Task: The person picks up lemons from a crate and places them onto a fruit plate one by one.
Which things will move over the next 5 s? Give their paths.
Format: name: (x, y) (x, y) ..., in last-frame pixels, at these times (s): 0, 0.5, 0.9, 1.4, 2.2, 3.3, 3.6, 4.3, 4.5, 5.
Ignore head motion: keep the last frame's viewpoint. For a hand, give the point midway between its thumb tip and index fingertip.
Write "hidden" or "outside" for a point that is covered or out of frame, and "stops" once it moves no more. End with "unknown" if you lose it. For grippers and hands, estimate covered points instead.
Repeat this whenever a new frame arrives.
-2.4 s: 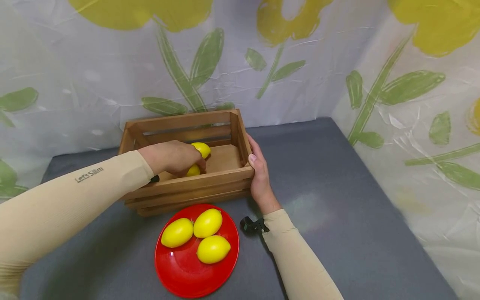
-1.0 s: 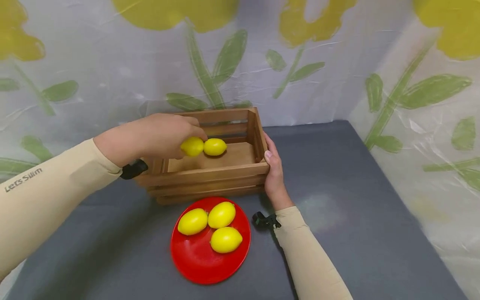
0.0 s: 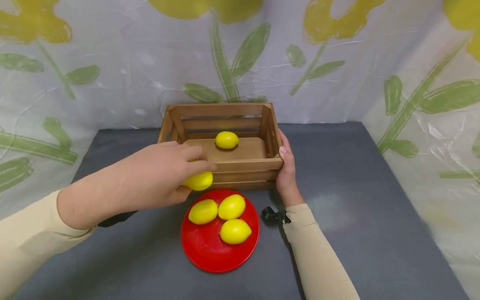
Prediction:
yellow lemon: (197, 179) (196, 220) (197, 232) stops
left hand: (197, 184) (195, 222) (197, 233) (205, 238) (202, 235) (216, 165) (220, 139) (227, 139) stops

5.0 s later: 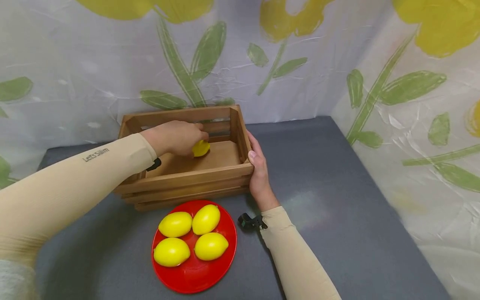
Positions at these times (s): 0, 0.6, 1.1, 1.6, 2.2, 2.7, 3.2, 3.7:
yellow lemon: (199, 148) (199, 153) (193, 145) (182, 143) (176, 186) (190, 253) (194, 271) (193, 274)
left hand: (195, 149) (196, 153) (190, 148) (182, 148) (176, 192) (186, 257) (193, 270) (188, 270)

